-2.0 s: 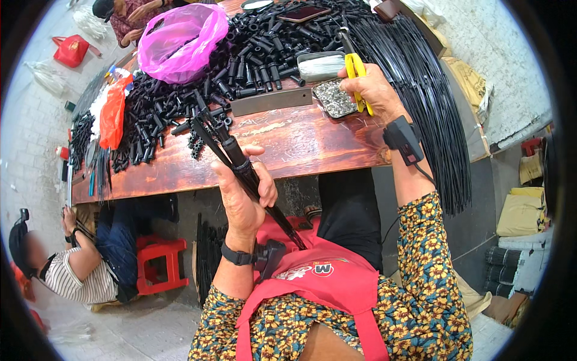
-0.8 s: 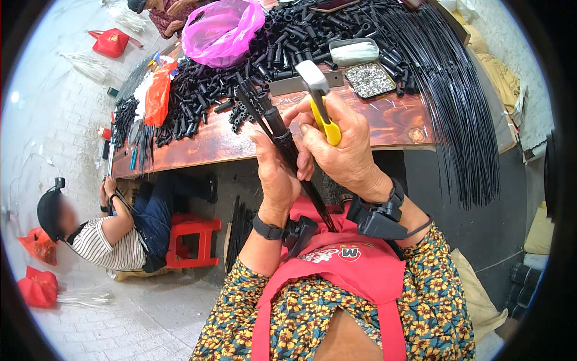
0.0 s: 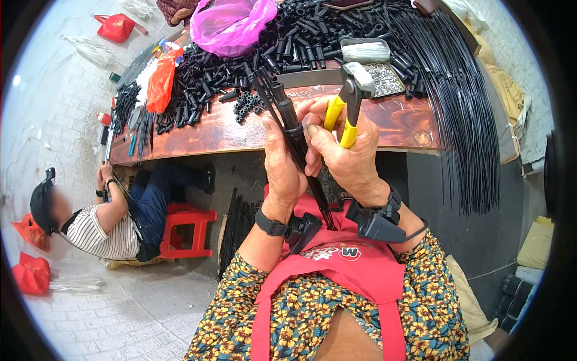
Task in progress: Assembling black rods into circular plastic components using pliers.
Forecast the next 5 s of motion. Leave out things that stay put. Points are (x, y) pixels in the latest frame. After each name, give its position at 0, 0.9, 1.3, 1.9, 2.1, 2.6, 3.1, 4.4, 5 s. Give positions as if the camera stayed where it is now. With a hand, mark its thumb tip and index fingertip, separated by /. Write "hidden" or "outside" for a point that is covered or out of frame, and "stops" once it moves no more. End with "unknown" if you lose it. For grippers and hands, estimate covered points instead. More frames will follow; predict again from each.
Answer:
yellow-handled pliers: (347, 103) (340, 124) (318, 96) (318, 139) (314, 139) (320, 139) (323, 144) (354, 121) (354, 121)
bundle of black rods: (297, 149) (296, 148) (283, 149) (273, 152) (274, 151) (276, 151) (274, 153) (219, 172) (182, 201)
left hand: (258, 119)/(310, 103) (257, 121)/(309, 105) (243, 125)/(307, 114) (232, 125)/(301, 122) (233, 125)/(300, 120) (235, 126)/(305, 121) (234, 126)/(299, 118) (174, 130)/(196, 112) (103, 152)/(119, 139)
right hand: (314, 128)/(313, 116) (313, 126)/(313, 116) (300, 131)/(297, 116) (343, 148)/(337, 134) (342, 149)/(326, 118) (352, 144)/(335, 109) (344, 153)/(344, 138) (405, 350)/(398, 350) outside

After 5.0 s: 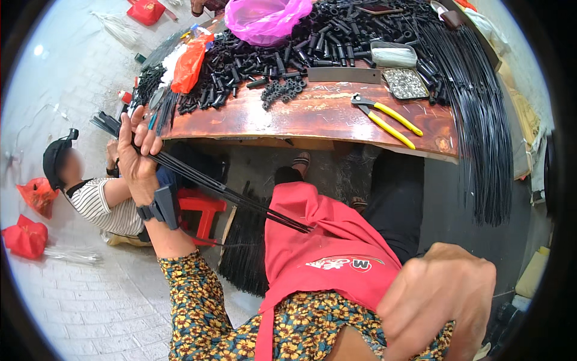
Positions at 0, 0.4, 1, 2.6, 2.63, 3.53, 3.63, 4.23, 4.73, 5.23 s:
bundle of black rods: (198, 177) (189, 171) (177, 159) (332, 127) (333, 126) (341, 119) (341, 122) (339, 128) (328, 126) (324, 125)
left hand: (125, 116)/(143, 106) (102, 120)/(124, 102) (92, 116)/(109, 108) (332, 90)/(327, 64) (334, 90)/(330, 64) (316, 41)/(333, 52) (317, 42)/(333, 52) (321, 40)/(331, 57) (297, 42)/(303, 48) (297, 41)/(304, 51)

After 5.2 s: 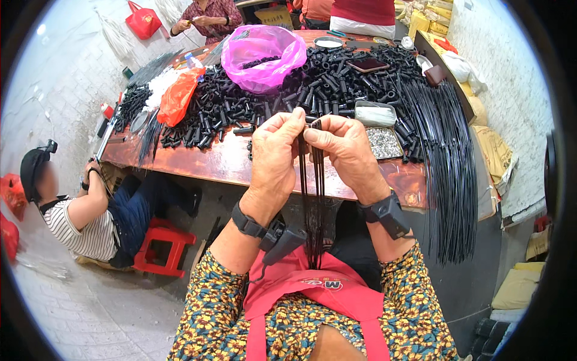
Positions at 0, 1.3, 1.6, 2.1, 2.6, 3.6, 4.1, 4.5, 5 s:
bundle of black rods: (313, 192) (315, 187) (322, 184) (322, 180) (322, 187) (315, 195) stops
black plastic notched ring: hidden hidden hidden (247, 158) (251, 126) (305, 116) (308, 116) (306, 116) (310, 120)
left hand: (299, 111)/(303, 121) (306, 123)/(312, 117) (259, 178)/(258, 172) (251, 162)/(246, 154) (241, 126)/(247, 120) (298, 106)/(302, 103) (298, 107)/(300, 104) (295, 108)/(300, 106) (302, 125)/(307, 112)
right hand: (309, 131)/(311, 138) (315, 124)/(310, 132) (329, 119)/(323, 124) (330, 119)/(325, 126) (323, 129)/(319, 138) (305, 138)/(300, 143) (303, 132)/(304, 142) (303, 136)/(307, 142) (303, 137)/(309, 145)

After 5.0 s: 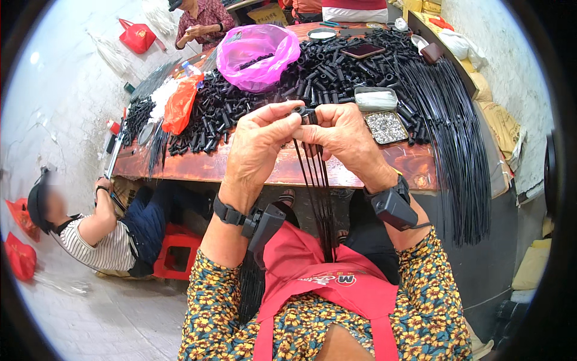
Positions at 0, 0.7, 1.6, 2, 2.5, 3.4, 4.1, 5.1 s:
bundle of black rods: (318, 185) (316, 183) (311, 201) (314, 192) (320, 191) (300, 174) (307, 218) (304, 208)
black plastic notched ring: (302, 111) (301, 112) (289, 139) (300, 118) (313, 114) (277, 90) (298, 179) (287, 172)
left hand: (294, 117)/(299, 104) (292, 116)/(297, 103) (274, 148)/(301, 132) (295, 126)/(295, 105) (303, 123)/(310, 125) (286, 102)/(289, 90) (293, 188)/(313, 190) (280, 174)/(298, 183)
right hand: (297, 128)/(305, 136) (305, 122)/(304, 138) (297, 149)/(306, 162) (295, 142)/(301, 143) (316, 130)/(316, 140) (297, 203)/(287, 172) (315, 217)/(306, 203) (311, 174)/(309, 166)

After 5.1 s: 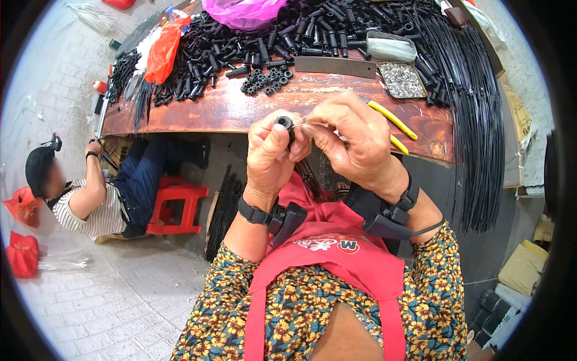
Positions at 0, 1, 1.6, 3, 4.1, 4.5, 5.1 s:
yellow-handled pliers: (388, 122) (367, 110) (301, 148) (325, 164) (330, 159) (325, 146) (333, 147)
bundle of black rods: (304, 170) (284, 180) (285, 185) (286, 192) (295, 178) (296, 176) (298, 174)
black plastic notched ring: (283, 123) (261, 142) (256, 144) (272, 169) (279, 151) (280, 142) (279, 139)
left hand: (274, 126)/(297, 136) (252, 152)/(282, 149) (225, 136)/(282, 121) (307, 187)/(307, 153) (240, 133)/(318, 136) (241, 124)/(311, 124) (241, 119)/(309, 120)
right hand: (314, 127)/(312, 117) (381, 140)/(381, 111) (321, 152)/(302, 118) (346, 189)/(328, 158) (346, 187)/(332, 160) (348, 157)/(333, 109) (349, 150)/(353, 141)

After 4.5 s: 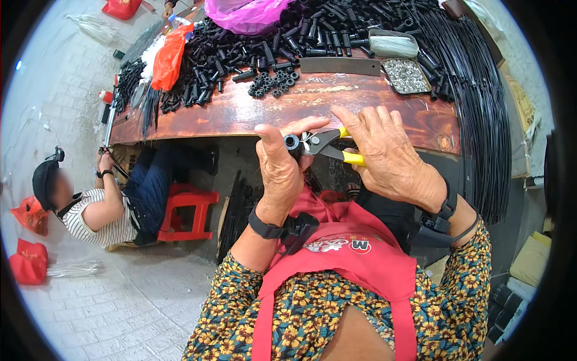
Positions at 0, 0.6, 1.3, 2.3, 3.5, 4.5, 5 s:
yellow-handled pliers: (335, 144) (343, 146) (406, 62) (397, 58) (357, 112) (349, 106) (356, 102)
bundle of black rods: (308, 175) (311, 173) (320, 164) (329, 154) (323, 177) (326, 180) (326, 180)
black plastic notched ring: (291, 142) (290, 139) (290, 134) (303, 124) (305, 134) (312, 136) (315, 136)
left hand: (252, 125)/(320, 124) (252, 121)/(318, 119) (274, 137)/(307, 143) (288, 126)/(321, 130) (284, 127)/(323, 109) (298, 134)/(327, 106) (301, 133)/(328, 106)
right hand: (359, 155)/(342, 107) (358, 147)/(363, 138) (414, 79)/(415, 72) (406, 70)/(405, 66) (331, 135)/(325, 120) (329, 134)/(323, 117) (334, 134)/(326, 115)

